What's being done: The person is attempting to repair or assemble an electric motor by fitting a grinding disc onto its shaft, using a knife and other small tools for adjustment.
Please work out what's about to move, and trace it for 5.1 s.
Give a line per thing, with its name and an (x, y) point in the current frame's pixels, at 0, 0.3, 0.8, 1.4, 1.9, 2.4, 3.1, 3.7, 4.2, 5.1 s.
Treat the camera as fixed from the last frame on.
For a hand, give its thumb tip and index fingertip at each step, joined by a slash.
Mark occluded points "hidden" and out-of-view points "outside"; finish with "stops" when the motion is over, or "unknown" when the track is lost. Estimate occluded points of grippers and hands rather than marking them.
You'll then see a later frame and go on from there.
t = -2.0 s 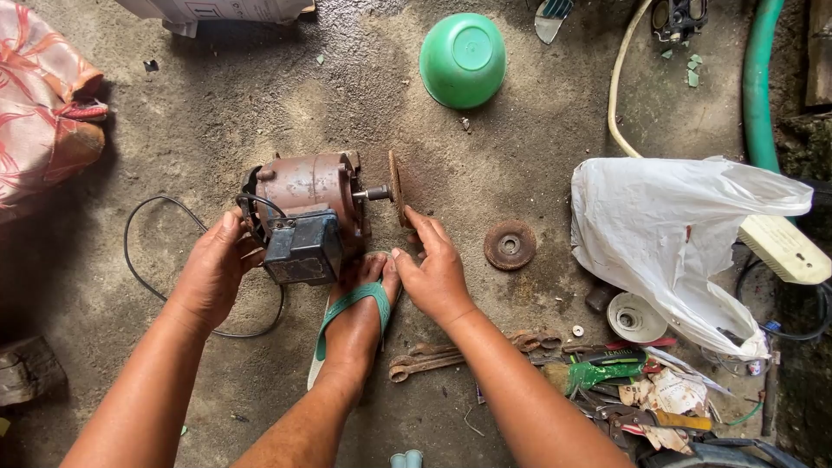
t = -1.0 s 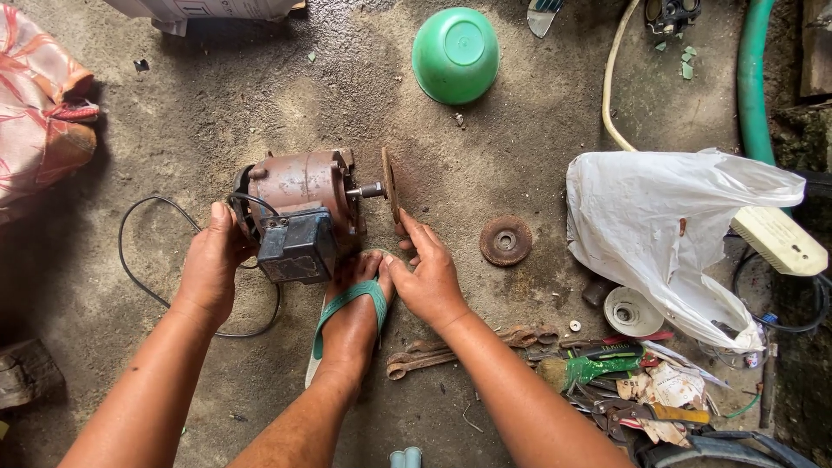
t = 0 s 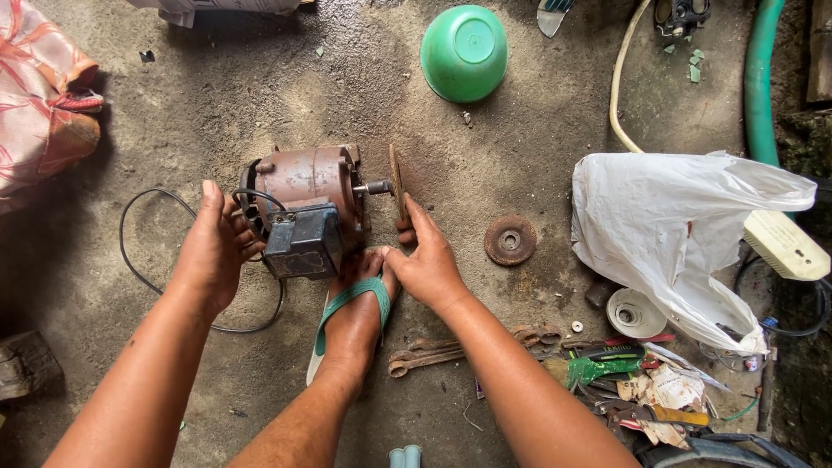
black motor power cord with plug: (125, 255) (125, 255) (130, 257) (125, 269) (121, 284) (296, 317) (372, 342) (485, 320) (520, 329) (542, 327)
cream power strip: (786, 246) (786, 246) (786, 246) (786, 246) (786, 246) (786, 246) (786, 246) (786, 246) (786, 246) (782, 329)
left hand: (201, 174)/(245, 192) (188, 157)/(232, 154) (182, 219)/(217, 194) (191, 229)/(227, 208) (244, 254)/(246, 233) (240, 239)/(257, 217) (211, 226)/(233, 211) (272, 310)/(271, 273) (286, 401)/(296, 371) (577, 394)/(592, 395)
right hand: (388, 253)/(405, 196) (384, 255)/(407, 196) (384, 258)/(410, 199) (395, 261)/(412, 192) (407, 269)/(404, 238) (271, 415)/(274, 410) outside (770, 425)/(785, 441) (815, 375)/outside (827, 361)/(816, 344)

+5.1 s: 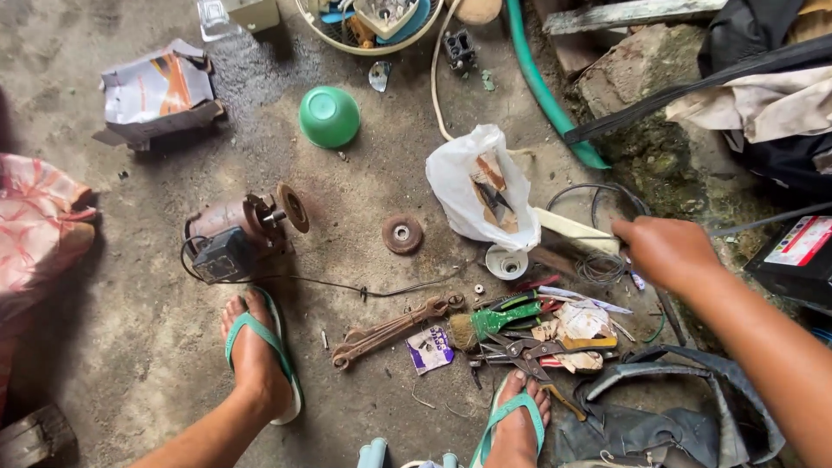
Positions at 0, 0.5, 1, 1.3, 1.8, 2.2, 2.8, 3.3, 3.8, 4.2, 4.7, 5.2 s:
black motor power cord with plug: (410, 289) (413, 294) (427, 292) (426, 288) (401, 281) (388, 271) (356, 277) (407, 288) (416, 281) (433, 271) (433, 271) (419, 274)
cream power strip: (575, 231) (574, 258) (577, 262) (572, 272) (584, 278) (579, 278) (579, 275) (574, 274) (572, 274) (576, 276) (575, 270) (579, 267)
white plastic bag with contents: (482, 189) (482, 189) (482, 189) (482, 189) (464, 189) (464, 193) (468, 174) stops
rusty offset ring wrench: hidden hidden hidden hidden hidden hidden (502, 282) (416, 357) stops
left hand: (515, 375)/(536, 375) (512, 369)/(526, 370) (513, 374)/(539, 378) (506, 372)/(511, 373) (535, 251)/(538, 246) (541, 218)/(530, 218) (449, 299)/(437, 301) (339, 353)/(351, 336) (537, 296)/(562, 254) (531, 283)/(552, 251) (542, 280)/(536, 256) (540, 277)/(539, 256)
right hand: (626, 248)/(620, 240) (633, 247)/(621, 249) (624, 264)/(609, 242) (613, 283)/(615, 271) (630, 298)/(631, 295) (624, 308)/(621, 272) (620, 291)/(618, 263) (609, 272)/(616, 258) (601, 261)/(601, 253) (615, 291)/(626, 286) (575, 299)/(586, 306) (557, 296)/(567, 303)

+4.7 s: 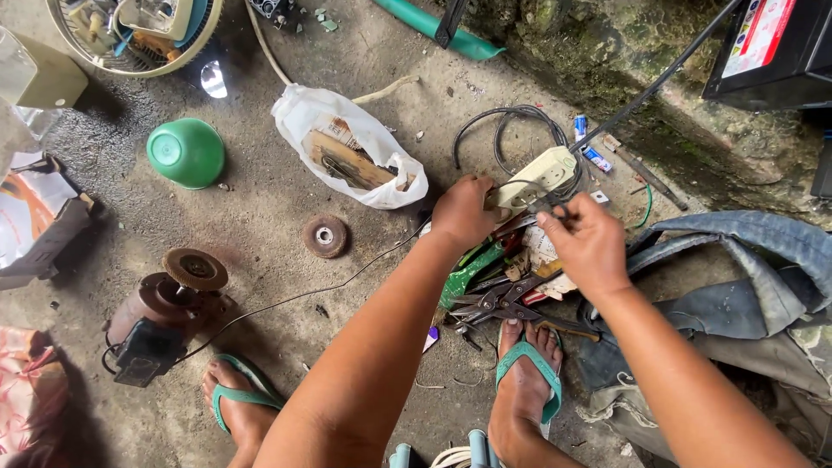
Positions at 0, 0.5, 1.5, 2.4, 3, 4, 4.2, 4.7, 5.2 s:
black motor power cord with plug: (377, 260) (372, 265) (355, 273) stops
rusty offset ring wrench: (364, 376) (364, 376) (364, 376) (316, 390) (268, 312) (244, 301) (260, 296) (328, 312) (328, 312)
left hand: (501, 209)/(490, 183) (499, 207)/(493, 182) (283, 370)/(299, 345) (167, 347)/(87, 308) (188, 347)/(127, 305) (204, 350)/(126, 301) (197, 346)/(131, 301) (190, 353)/(123, 307) (194, 352)/(131, 307)
right hand: (542, 215)/(559, 217) (527, 218)/(541, 222) (548, 236)/(555, 226) (367, 362)/(362, 355) (303, 331)/(307, 302) (265, 328)/(264, 303) (283, 318)/(277, 291) (263, 265)/(253, 252) (266, 148)/(299, 168)

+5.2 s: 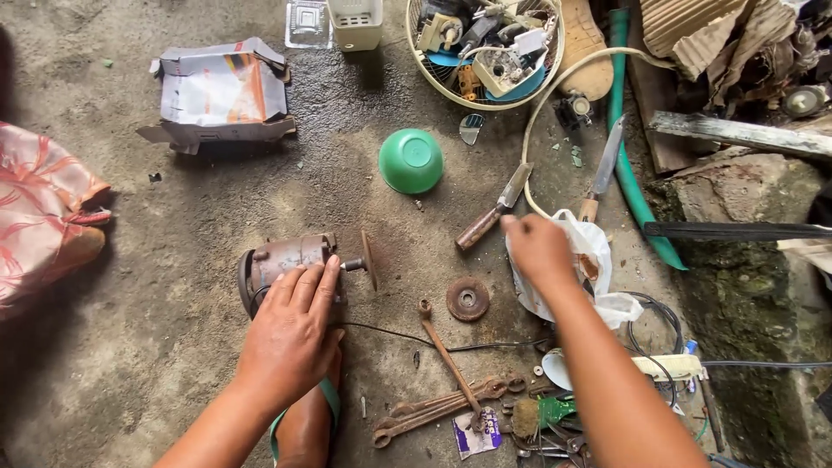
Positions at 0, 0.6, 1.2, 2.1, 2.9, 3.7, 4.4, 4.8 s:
worn knife with dark wooden handle: (498, 209) (467, 221) (446, 219) (390, 326) (393, 339) (347, 336) (325, 345) (320, 336)
right hand: (507, 218)/(513, 245) (483, 254)/(496, 229) (493, 243)/(502, 235) (420, 353)/(437, 326) (386, 384)/(395, 333) (388, 384)/(392, 328) (392, 374)/(394, 322) (388, 364)/(392, 312)

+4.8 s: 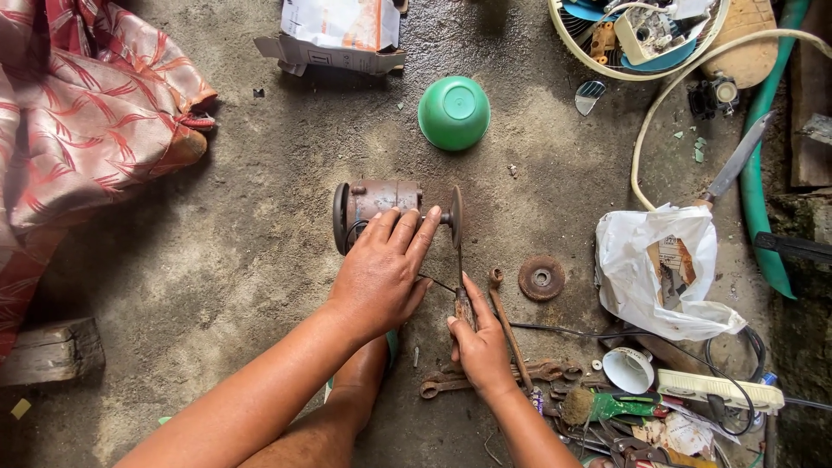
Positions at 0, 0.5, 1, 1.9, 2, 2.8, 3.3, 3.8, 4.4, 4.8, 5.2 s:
worn knife with dark wooden handle: (460, 286) (478, 285) (468, 268) (457, 277) (458, 277) (457, 289) (458, 290) (459, 287) (468, 300) (471, 278) (456, 278)
right hand: (454, 323)/(466, 272) (465, 310)/(488, 262) (456, 289)/(469, 248) (446, 308)/(459, 265) (447, 306)/(461, 262) (446, 318)/(459, 269) (447, 324)/(461, 274) (447, 319)/(460, 270) (461, 330)/(467, 280) (453, 305)/(479, 270) (439, 298)/(461, 258)

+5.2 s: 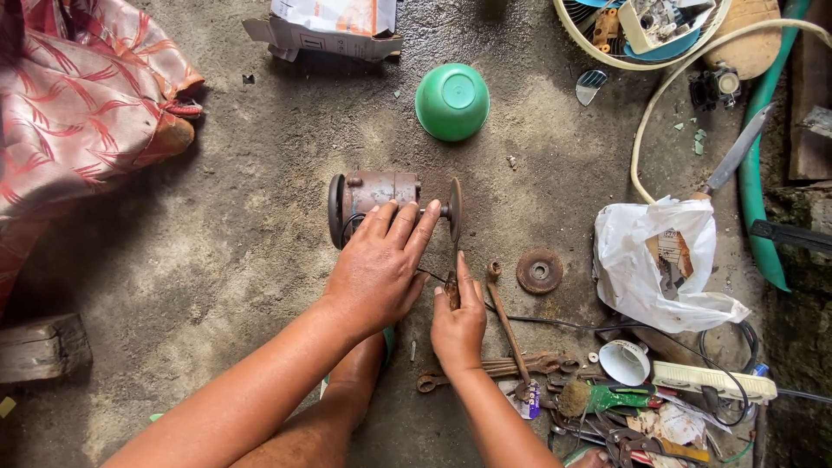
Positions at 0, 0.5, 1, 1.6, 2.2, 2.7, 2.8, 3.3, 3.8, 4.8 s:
worn knife with dark wooden handle: (454, 273) (452, 280) (466, 304) (473, 284) (467, 295) (481, 294) (475, 286) (491, 285) (486, 276) (486, 283)
left hand: (421, 276)/(432, 201) (421, 276)/(431, 201) (416, 274)/(428, 201) (426, 284)/(440, 203) (435, 281)/(438, 201) stops
right hand: (436, 293)/(459, 252) (438, 310)/(454, 265) (455, 336)/(471, 288) (462, 308)/(483, 265) (459, 330)/(472, 276) (475, 329)/(486, 280) (471, 317)/(476, 265) (494, 322)/(490, 267) (496, 320)/(488, 268) (501, 322)/(490, 274)

